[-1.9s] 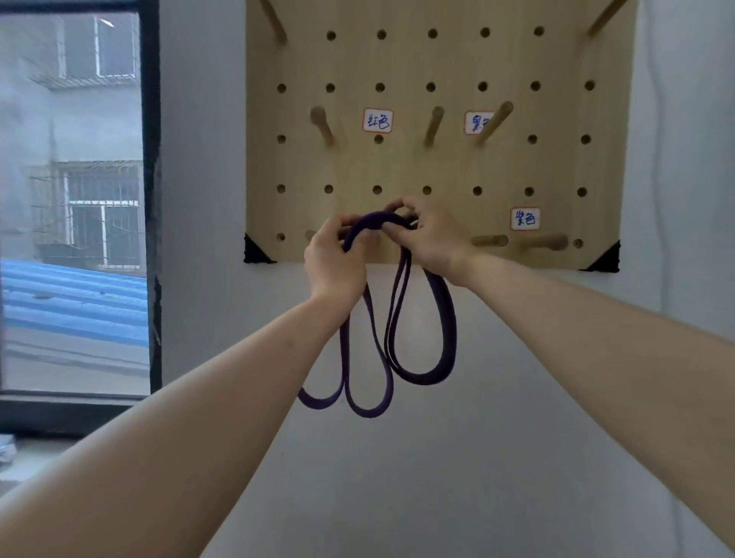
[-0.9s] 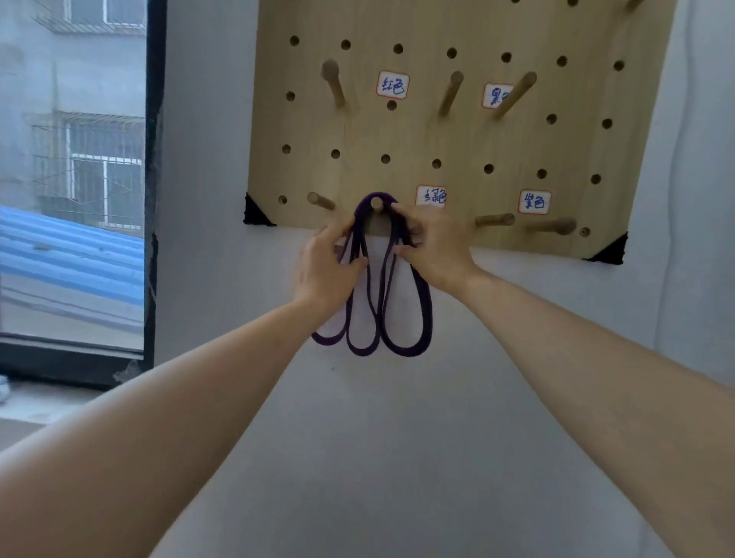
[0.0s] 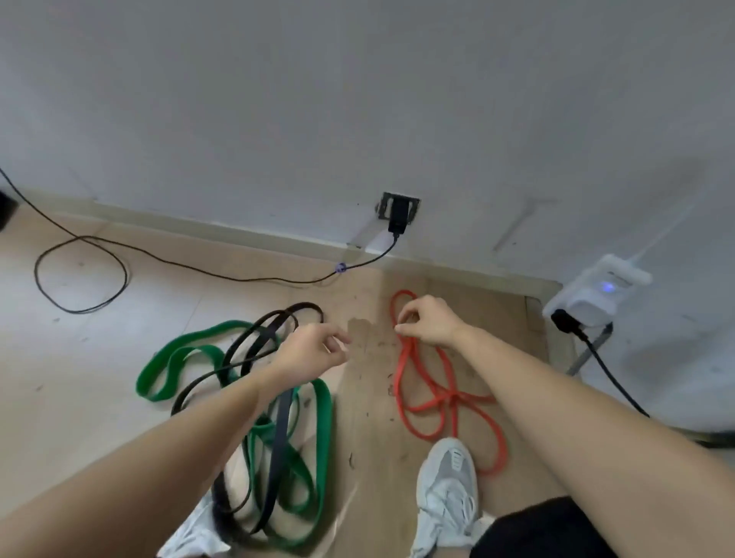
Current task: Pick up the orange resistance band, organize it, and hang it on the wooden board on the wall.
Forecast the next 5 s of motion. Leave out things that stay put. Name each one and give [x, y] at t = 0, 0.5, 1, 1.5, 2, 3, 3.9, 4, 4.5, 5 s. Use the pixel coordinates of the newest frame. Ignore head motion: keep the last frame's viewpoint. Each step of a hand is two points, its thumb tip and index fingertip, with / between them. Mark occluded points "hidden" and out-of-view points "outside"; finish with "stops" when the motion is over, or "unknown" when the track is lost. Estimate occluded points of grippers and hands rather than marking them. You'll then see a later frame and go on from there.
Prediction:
orange resistance band: [442, 391] [425, 358] [403, 365] [435, 332] [426, 339] [343, 345] [425, 329] [426, 334] [388, 319] [322, 293]
left hand: [348, 358]/[352, 349] [346, 384]/[344, 342] [402, 348]/[399, 336] [368, 326]/[364, 333] [261, 150]/[269, 161] outside/[178, 17] [255, 277]/[240, 272] [260, 285]/[239, 281] [372, 199]/[360, 144] [342, 156]/[350, 169]
right hand: [399, 333]/[401, 331] [402, 380]/[404, 378] [416, 296]/[396, 302] [525, 154]/[505, 143] [473, 215]/[486, 206] [366, 406]/[362, 403] [447, 129]/[445, 117] [440, 109]/[440, 106] [378, 110]/[365, 95] [438, 35]/[421, 17]

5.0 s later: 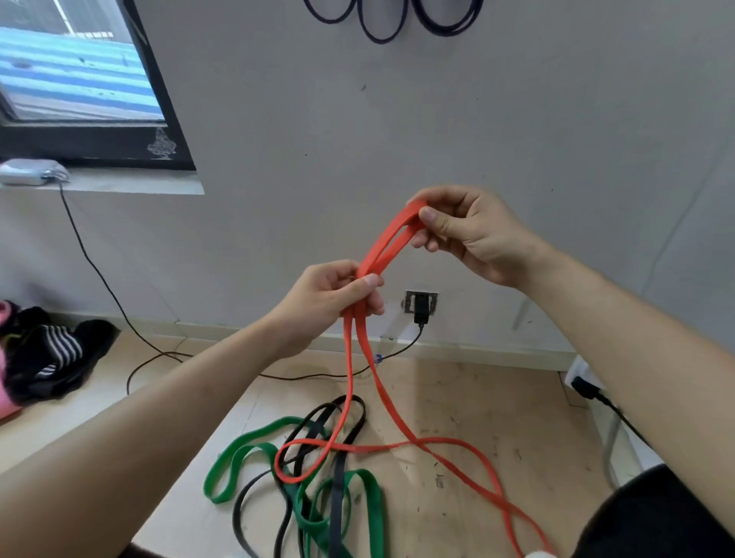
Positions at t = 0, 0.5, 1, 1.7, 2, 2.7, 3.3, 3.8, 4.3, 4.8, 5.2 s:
orange resistance band: [370, 368] [335, 406] [342, 408] [372, 351] [358, 363] [371, 356] [404, 265] [412, 261] [404, 327] [444, 241] [427, 278]
left hand: [373, 280]/[379, 286] [350, 272]/[357, 276] [363, 292]/[368, 287] [356, 263]/[361, 261] [352, 241]/[359, 246] [384, 271]/[391, 265] [377, 270]/[389, 275] [384, 194]/[403, 200] [383, 245]/[393, 251] [392, 265]/[404, 268] [387, 222]/[408, 227]
right hand: [422, 214]/[411, 207] [409, 303]/[399, 283] [387, 251]/[387, 267] [516, 190]/[503, 206] [466, 327]/[459, 320] [415, 221]/[412, 235] [546, 147]/[532, 162] [454, 318]/[458, 319] [421, 230]/[416, 244] [529, 156]/[514, 171] [465, 290]/[468, 284]

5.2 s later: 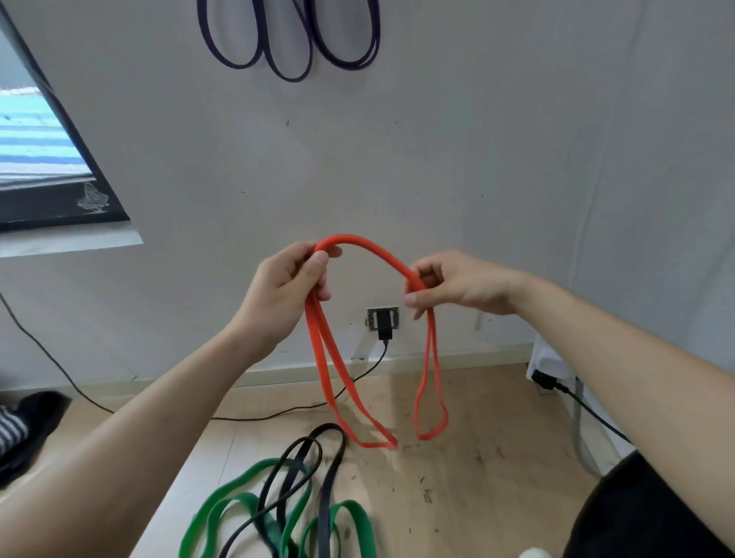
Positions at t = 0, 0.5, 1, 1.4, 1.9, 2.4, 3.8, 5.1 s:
orange resistance band: [367, 299] [351, 335] [367, 258] [367, 319] [388, 258] [379, 364] [401, 347] [441, 346]
left hand: [318, 252]/[339, 254] [331, 284]/[344, 269] [304, 263]/[323, 252] [335, 270]/[353, 254] [321, 288]/[339, 275] [332, 276]/[347, 255] [319, 340]/[327, 339] [309, 314]/[305, 306]
right hand: [407, 305]/[409, 299] [372, 220]/[372, 225] [413, 221]/[411, 230] [352, 265]/[357, 272] [406, 200]/[405, 212] [343, 286]/[344, 281] [390, 225]/[390, 228] [440, 238]/[443, 240]

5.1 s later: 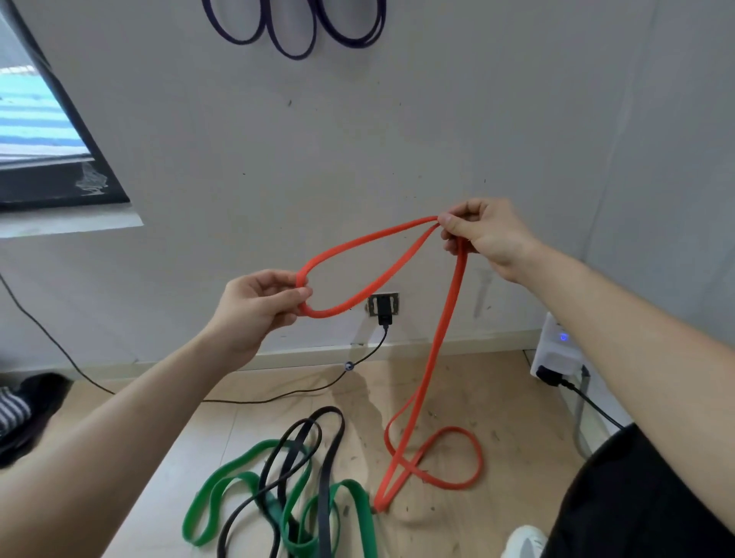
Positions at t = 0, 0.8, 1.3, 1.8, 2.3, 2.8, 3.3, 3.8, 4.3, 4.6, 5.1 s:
orange resistance band: [442, 328] [387, 381] [365, 371] [341, 323] [343, 238] [351, 323] [298, 339] [318, 326] [323, 332] [330, 324] [331, 274]
left hand: [312, 295]/[307, 288] [369, 299]/[376, 290] [303, 247]/[314, 259] [229, 246]/[234, 255] [278, 328]/[273, 335] [344, 252]/[348, 240] [313, 244]/[305, 256] [271, 231]/[273, 233] [309, 231]/[317, 231] [317, 238]/[327, 232] [372, 317]/[371, 317]
right hand: [442, 221]/[446, 223] [376, 284]/[369, 274] [359, 326]/[356, 325] [370, 332]/[364, 336] [360, 182]/[351, 187] [328, 225]/[326, 220] [332, 319]/[330, 309] [329, 234]/[324, 239] [323, 218]/[323, 216] [324, 210]/[313, 197] [344, 107]/[334, 97]

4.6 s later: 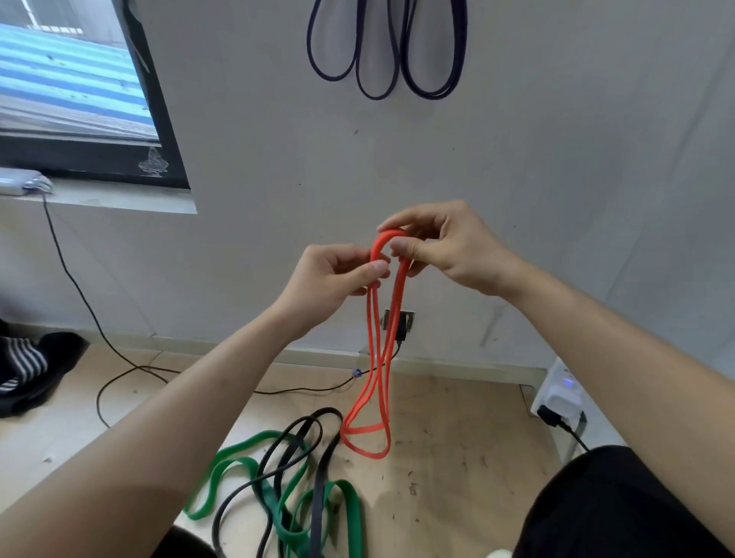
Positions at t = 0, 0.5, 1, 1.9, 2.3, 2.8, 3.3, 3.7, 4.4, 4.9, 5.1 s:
orange resistance band: [379, 339] [382, 294] [370, 300] [369, 334] [393, 301] [448, 172] [512, 18] [476, 53] [472, 63] [473, 61] [479, 64]
left hand: [380, 264]/[386, 259] [407, 337]/[405, 337] [372, 316]/[369, 314] [394, 298]/[389, 297] [406, 269]/[408, 263] [481, 55]/[484, 44] outside outside outside outside outside
right hand: [392, 243]/[382, 229] [432, 167]/[425, 158] [527, 237]/[523, 232] [388, 312]/[384, 298] [431, 261]/[430, 248] [539, 57]/[531, 27] outside outside outside [542, 6]/outside [549, 29]/outside

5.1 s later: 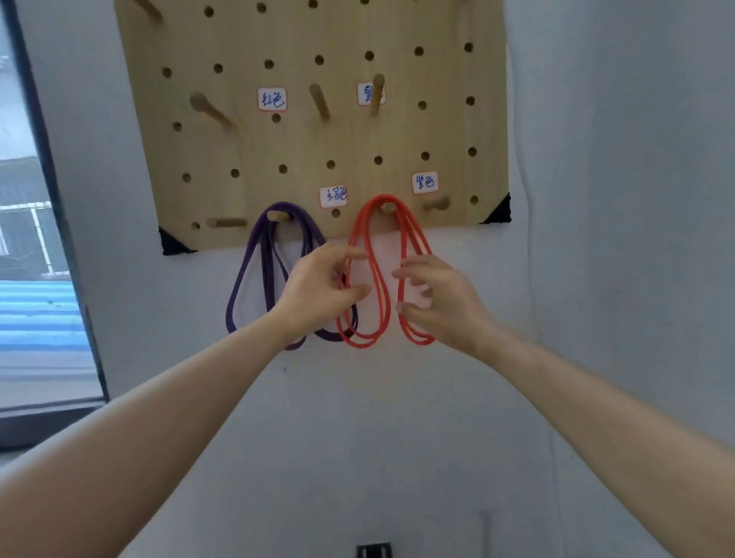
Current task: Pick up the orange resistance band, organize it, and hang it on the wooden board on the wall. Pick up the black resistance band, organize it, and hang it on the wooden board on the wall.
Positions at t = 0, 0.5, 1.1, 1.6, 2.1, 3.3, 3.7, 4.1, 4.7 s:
left hand: [367, 287]/[367, 253] outside outside outside outside outside outside outside outside
right hand: [400, 307]/[394, 275] outside outside outside outside outside [374, 556]/[372, 539] [339, 556]/[329, 536] [385, 498]/[369, 484]

